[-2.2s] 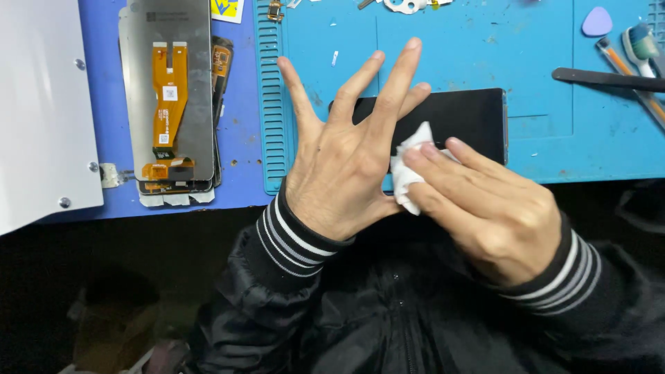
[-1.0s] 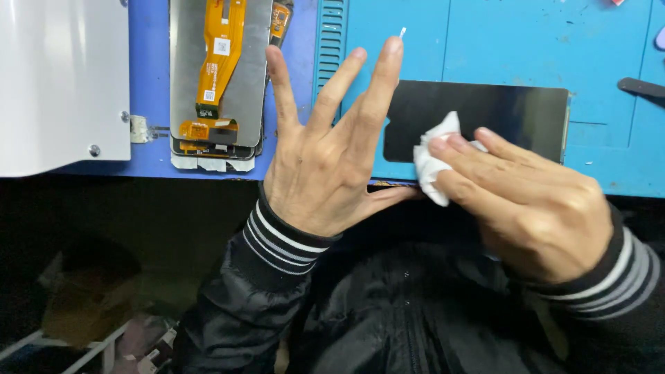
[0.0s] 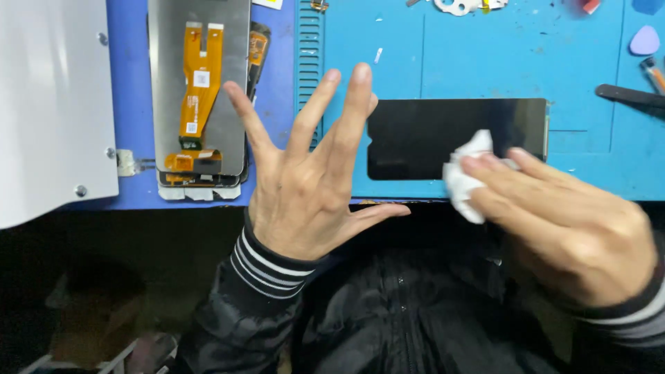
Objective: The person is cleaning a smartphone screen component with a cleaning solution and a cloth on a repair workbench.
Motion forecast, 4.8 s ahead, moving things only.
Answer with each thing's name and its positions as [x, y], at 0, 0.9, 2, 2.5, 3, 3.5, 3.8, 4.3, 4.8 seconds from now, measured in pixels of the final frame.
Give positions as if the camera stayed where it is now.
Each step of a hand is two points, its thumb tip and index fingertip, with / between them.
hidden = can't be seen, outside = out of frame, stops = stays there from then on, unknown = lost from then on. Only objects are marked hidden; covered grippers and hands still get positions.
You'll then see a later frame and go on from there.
black smartphone screen panel: [455, 137] [455, 137] [455, 137] [455, 137] [455, 137] [455, 137] [455, 137] [455, 137] [518, 136]
white cleaning cloth: [467, 177] [583, 114] [556, 98] [520, 99] [475, 104] [378, 153] [499, 285] [648, 265] [545, 191]
left hand: [424, 208]/[371, 86] [432, 166]/[393, 80] [425, 165]/[392, 82] [426, 166]/[391, 83] [444, 207]/[378, 82] [438, 199]/[375, 87] [435, 187]/[411, 99] [515, 184]/[551, 72] [501, 175]/[567, 84]
right hand: [503, 221]/[458, 186] [608, 142]/[567, 119] [585, 135]/[545, 110] [545, 140]/[509, 109] [488, 152]/[452, 112] [405, 201]/[383, 172] [529, 317]/[511, 291] outside/[652, 277] [550, 224]/[550, 168]

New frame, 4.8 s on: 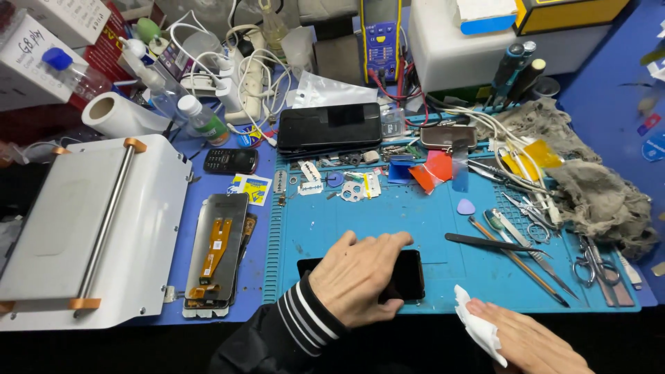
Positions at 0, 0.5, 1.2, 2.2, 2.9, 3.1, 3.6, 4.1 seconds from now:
black smartphone screen panel: [403, 276] [326, 231] [342, 244] [337, 247] [316, 256] stops
white cleaning cloth: [477, 326] [450, 266] [386, 218] [351, 232] [328, 238] [363, 237] [374, 237] [366, 236]
left hand: [398, 303]/[404, 245] [318, 201]/[297, 201] [331, 218]/[344, 219] [298, 220]/[306, 225] [276, 232]/[287, 236] [273, 234]/[285, 238] [265, 233]/[277, 235] [264, 238]/[275, 237]
right hand: [492, 358]/[474, 306] [464, 275]/[452, 261] [400, 230]/[386, 217] [373, 240]/[354, 231] [352, 244]/[328, 232] [379, 250]/[354, 234] [387, 251]/[366, 230] [378, 248]/[356, 230]

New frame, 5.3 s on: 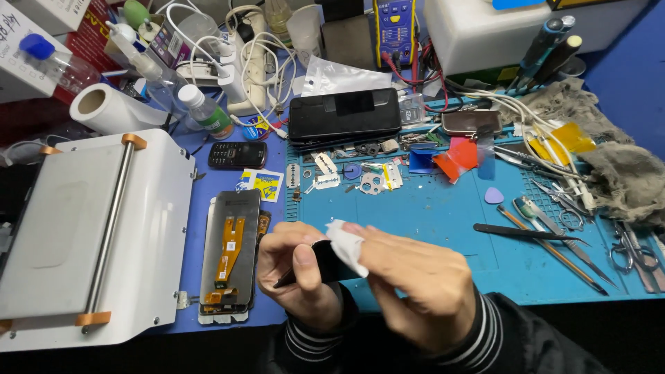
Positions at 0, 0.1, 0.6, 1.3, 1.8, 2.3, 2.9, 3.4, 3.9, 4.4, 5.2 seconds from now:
black smartphone screen panel: [328, 264] [322, 267] [320, 271] [328, 264] [334, 275] [351, 277] [382, 269] [366, 272] [362, 276] [371, 278] [365, 274]
white cleaning cloth: [346, 246] [329, 246] [322, 251] [403, 251] [399, 247] [422, 233] [463, 250] [426, 244] [431, 244] [437, 253] [437, 252]
left hand: [303, 246]/[309, 247] [300, 247]/[307, 247] [299, 251]/[305, 247] [269, 257]/[280, 237] [258, 292]/[292, 268] [281, 305]/[310, 261] [324, 260]/[354, 242] [409, 274]/[380, 232] [413, 273]/[395, 232] [422, 275]/[404, 234] [415, 272]/[398, 233]
right hand: [370, 258]/[345, 243] [356, 262]/[336, 247] [348, 261]/[327, 249] [415, 260]/[409, 242] [407, 254]/[405, 239] [419, 242]/[430, 226] [459, 247]/[468, 236] [438, 251]/[428, 240] [444, 255]/[432, 240] [439, 259]/[437, 246] [440, 259]/[442, 243]

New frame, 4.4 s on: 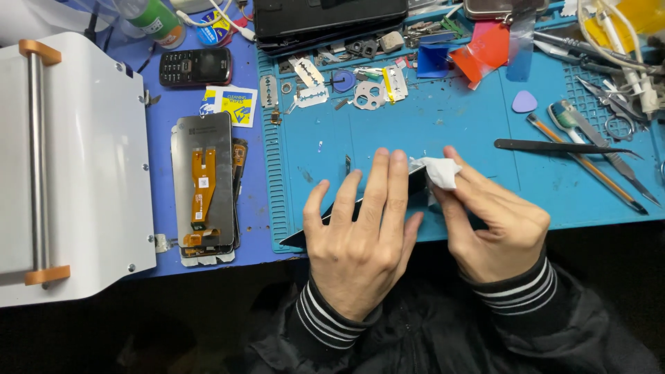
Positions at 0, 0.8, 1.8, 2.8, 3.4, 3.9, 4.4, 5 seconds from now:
black smartphone screen panel: [357, 210] [351, 205] [350, 184] [353, 169] [345, 163] [339, 161] [334, 163] [334, 166]
white cleaning cloth: [439, 173] [438, 171] [425, 156] [438, 145] [433, 138] [424, 139] [422, 147] [424, 149]
left hand: [419, 203]/[398, 154] [411, 201]/[391, 154] [392, 182]/[365, 125] [428, 173]/[376, 96] [429, 166]/[373, 92] [417, 162]/[361, 92] [408, 156]/[354, 92] [404, 159]/[352, 99]
right hand: [441, 181]/[439, 165] [441, 180]/[445, 161] [430, 169]/[429, 154] [448, 161]/[440, 156] [451, 153]/[435, 143] [447, 149]/[426, 146] [445, 153]/[426, 155] [444, 159]/[425, 162]

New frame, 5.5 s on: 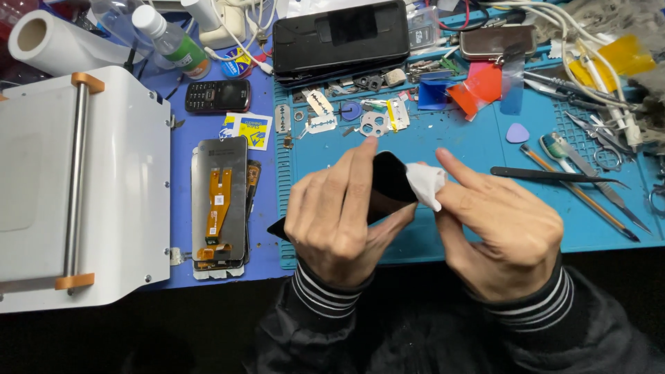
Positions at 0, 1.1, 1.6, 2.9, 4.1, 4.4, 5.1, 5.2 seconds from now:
black smartphone screen panel: [351, 197] [366, 196] [367, 196] [349, 229] [324, 215] [324, 214] [322, 212] [319, 216]
white cleaning cloth: [425, 184] [434, 205] [439, 207] [378, 182] [347, 169] [364, 177] [366, 182] [341, 180]
left hand: [407, 184]/[366, 142] [424, 204]/[369, 147] [424, 190]/[353, 133] [370, 236]/[353, 184] outside/[325, 284] unknown
right hand: [447, 193]/[423, 186] [463, 205]/[429, 197] [463, 220]/[436, 205] [384, 195]/[374, 178] [370, 180]/[350, 178] [380, 193]/[368, 184] [384, 196]/[372, 197] [373, 192]/[356, 196]

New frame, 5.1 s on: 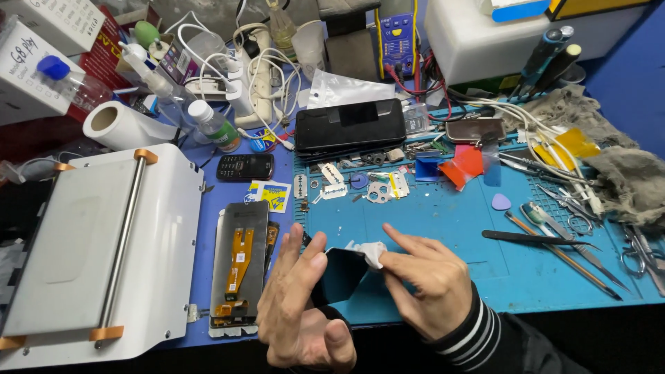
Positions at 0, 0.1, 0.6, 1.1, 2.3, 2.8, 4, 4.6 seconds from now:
black smartphone screen panel: [338, 278] [335, 282] [334, 287] [320, 288] [301, 311] [326, 287] [327, 283] [338, 275]
white cleaning cloth: [371, 252] [350, 251] [339, 256] [363, 252] [393, 276] [421, 289] [426, 267] [434, 284]
left hand: [332, 325]/[320, 261] [333, 324]/[321, 263] [332, 325]/[316, 268] [303, 331]/[282, 282] [253, 323]/[251, 281] [229, 284]/[273, 246] [297, 271]/[319, 230] [323, 256]/[340, 228]
right hand: [387, 265]/[376, 266] [377, 261]/[363, 265] [368, 260]/[355, 271] [378, 263]/[368, 257] [405, 284]/[404, 268] [416, 298]/[419, 280] [433, 271]/[428, 256] [432, 277]/[420, 266]

